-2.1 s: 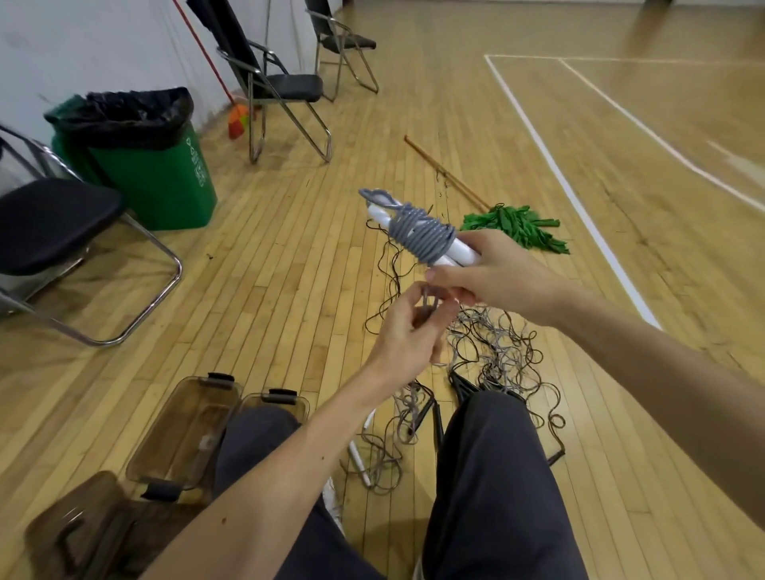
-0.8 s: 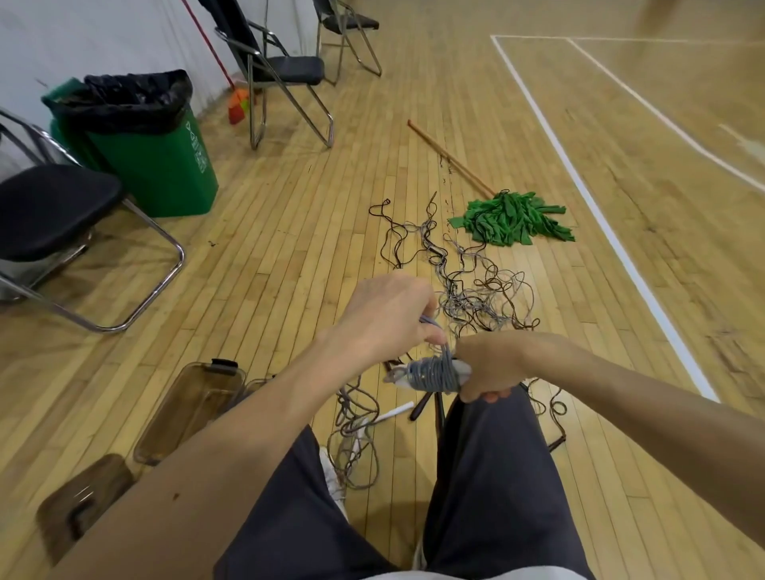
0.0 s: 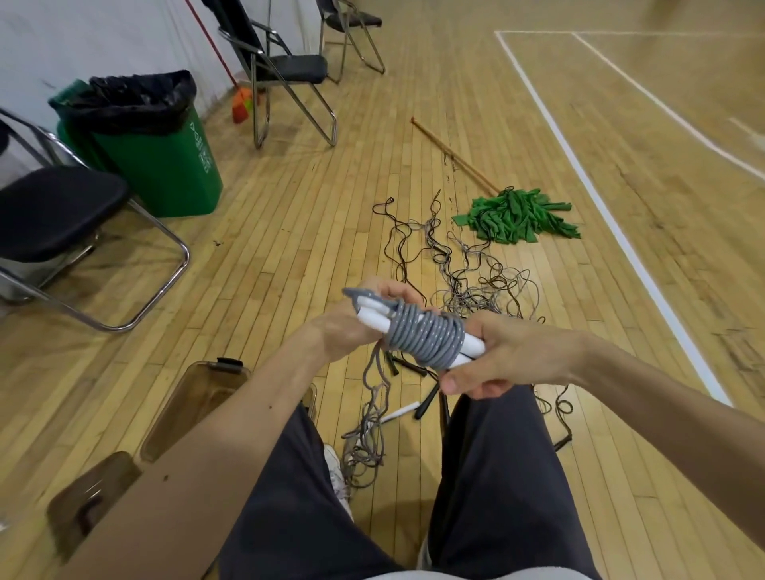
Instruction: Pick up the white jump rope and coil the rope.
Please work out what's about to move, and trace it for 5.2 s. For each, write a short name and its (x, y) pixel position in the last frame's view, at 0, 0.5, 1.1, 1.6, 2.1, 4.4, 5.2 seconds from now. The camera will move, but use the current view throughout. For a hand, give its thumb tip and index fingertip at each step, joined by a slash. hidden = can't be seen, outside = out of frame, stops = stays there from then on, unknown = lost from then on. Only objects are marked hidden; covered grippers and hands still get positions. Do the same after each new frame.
white-handled jump rope with gray cord: (423, 334) (437, 293) (470, 88) (552, 30) (625, 95) hidden (470, 229)
white-handled jump rope with gray cord: (367, 442) (367, 442) (365, 439) (371, 432) (370, 406) (409, 445) (409, 445)
left hand: (420, 326)/(417, 326) (429, 309)/(422, 340) (421, 364)/(404, 385) (403, 371)/(400, 349) (391, 351)/(397, 339) unknown
right hand: (437, 391)/(453, 387) (444, 339)/(462, 338) (448, 158)/(468, 132) (513, 84)/(530, 78) (592, 138)/(597, 137) unknown

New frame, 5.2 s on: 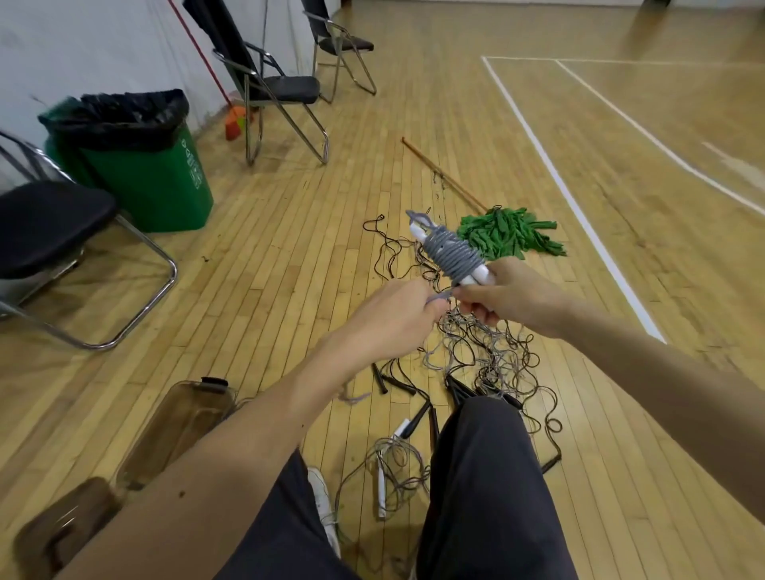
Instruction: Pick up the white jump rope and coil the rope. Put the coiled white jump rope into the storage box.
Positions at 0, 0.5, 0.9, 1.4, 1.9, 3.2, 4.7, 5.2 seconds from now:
white-handled jump rope with gray cord: (453, 254) (432, 348) (372, 411) (381, 344) (400, 316) (370, 426) (147, 412) (148, 433)
left hand: (444, 298)/(428, 323) (438, 354)/(407, 337) (433, 377)/(394, 344) (375, 345)/(361, 348) (397, 342)/(398, 375) (397, 363)/(383, 344) (156, 402)/(171, 412) (156, 418)/(167, 433)
right hand: (455, 296)/(457, 300) (428, 381)/(444, 387) (405, 443)/(419, 438) (396, 400)/(408, 398) (406, 353)/(416, 357) (397, 472)/(416, 465) (160, 418)/(182, 423) (164, 424)/(167, 437)

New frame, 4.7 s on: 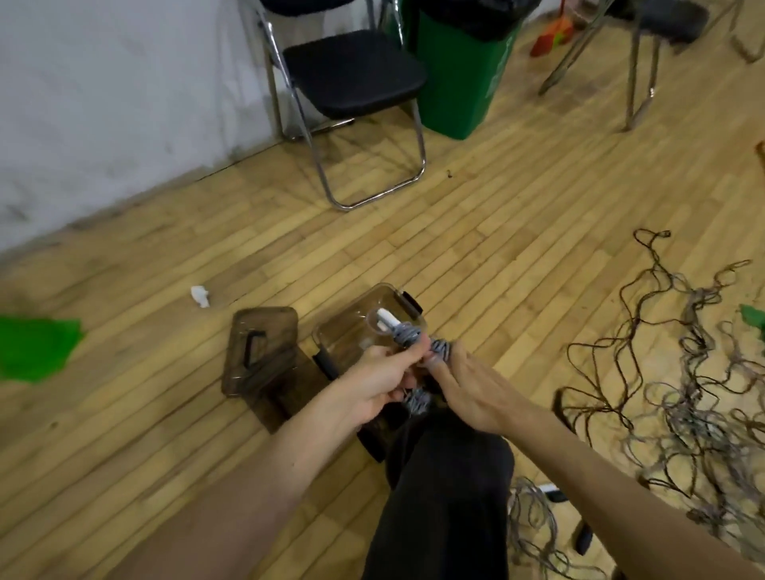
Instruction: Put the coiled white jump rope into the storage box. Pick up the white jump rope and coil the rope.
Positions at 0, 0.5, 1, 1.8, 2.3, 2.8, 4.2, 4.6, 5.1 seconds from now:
white-handled jump rope with gray cord: (410, 337) (359, 322) (346, 358) (351, 359) (354, 359) (354, 359) hidden hidden hidden
white-handled jump rope with gray cord: (534, 514) (534, 514) (534, 514) (534, 514) (534, 514) (520, 527) outside hidden hidden
left hand: (429, 339)/(431, 355) (375, 318)/(370, 332) (343, 359)/(337, 354) (525, 347)/(514, 352) (524, 474)/(519, 479) (513, 519)/(510, 508) outside unknown
right hand: (425, 357)/(432, 372) (374, 324)/(370, 337) (348, 358)/(349, 365) (520, 365)/(511, 360) (575, 501)/(563, 499) (543, 495)/(538, 477) outside unknown

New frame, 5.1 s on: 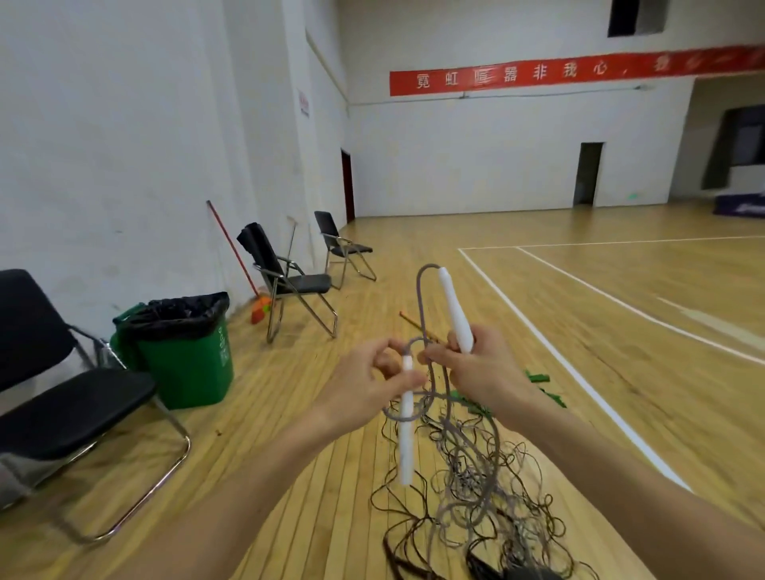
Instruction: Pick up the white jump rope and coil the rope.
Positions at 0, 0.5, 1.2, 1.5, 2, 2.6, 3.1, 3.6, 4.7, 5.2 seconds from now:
white-handled jump rope with gray cord: (433, 365) (437, 338) (412, 375) (430, 375) (423, 381) (454, 419) (437, 429) (433, 437) (408, 403) (424, 443)
left hand: (428, 369)/(415, 359) (429, 372)/(435, 379) (405, 409)/(406, 379) (380, 405)/(374, 382) (404, 354)/(406, 359) (434, 414)/(452, 397) (436, 444)/(433, 410) (412, 395)/(399, 417) (396, 381)/(410, 410) (412, 446)/(411, 434)
right hand: (423, 349)/(439, 363) (432, 331)/(454, 345) (415, 409)/(443, 399) (433, 400)/(463, 395) (426, 374)/(429, 399) (431, 364)/(432, 425) (425, 454)/(427, 446) (425, 445)/(439, 464) (396, 429)/(415, 442) (437, 470)/(445, 474)

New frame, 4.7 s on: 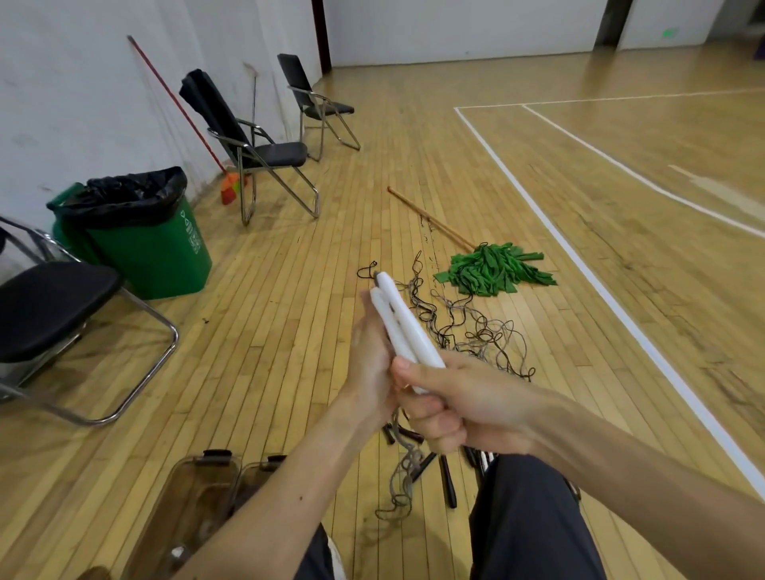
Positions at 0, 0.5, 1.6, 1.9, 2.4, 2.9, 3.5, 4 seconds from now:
white-handled jump rope with gray cord: (404, 329) (422, 362) (396, 357) (403, 352) (484, 287) (472, 358) (453, 383) (468, 335)
left hand: (386, 292)/(406, 330) (407, 368)/(406, 350) (391, 347)/(396, 345) (400, 341)/(404, 359) (428, 399)/(428, 406) (429, 368)/(418, 367) (410, 358)/(428, 375) (434, 369)/(432, 403)
right hand: (388, 365)/(414, 382) (437, 391)/(446, 392) (402, 395)/(396, 353) (406, 389)/(389, 327) (463, 321)/(461, 315) (467, 397)/(462, 387) (453, 442)/(445, 435) (457, 380)/(469, 382)

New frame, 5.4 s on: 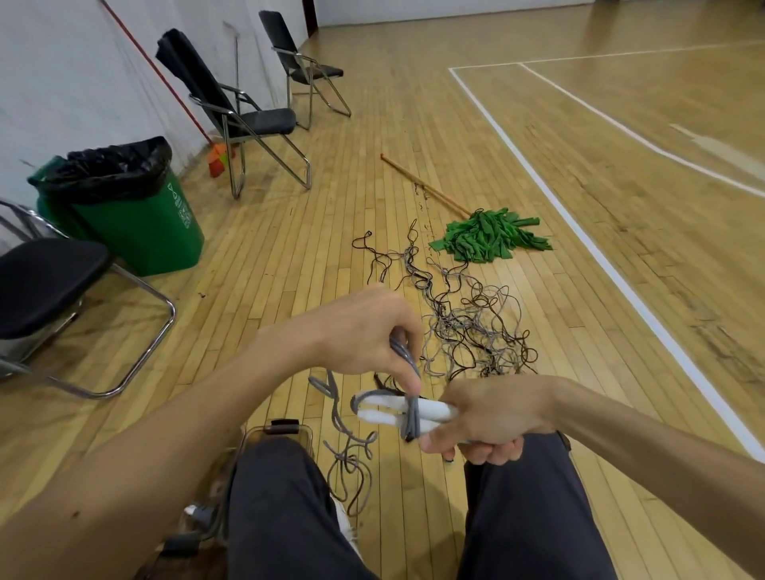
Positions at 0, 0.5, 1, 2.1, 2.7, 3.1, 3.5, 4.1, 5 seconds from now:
white-handled jump rope with gray cord: (406, 414) (413, 402) (416, 345) (429, 365) (406, 417) (401, 405) (412, 307) (416, 301) (379, 357)
left hand: (433, 390)/(416, 364) (436, 368)/(422, 360) (415, 353)/(427, 358) (432, 368)/(406, 361) (433, 389)/(383, 346) (444, 331)/(380, 345) (425, 316)/(397, 357) (402, 347)/(396, 352) (399, 328)/(375, 308)
right hand: (417, 446)/(451, 452) (425, 455)/(470, 456) (426, 394)/(444, 404) (431, 391)/(453, 395) (429, 451)/(456, 440) (425, 452)/(459, 445) (430, 368)/(435, 364) (422, 337)/(436, 338) (390, 388)/(402, 389)

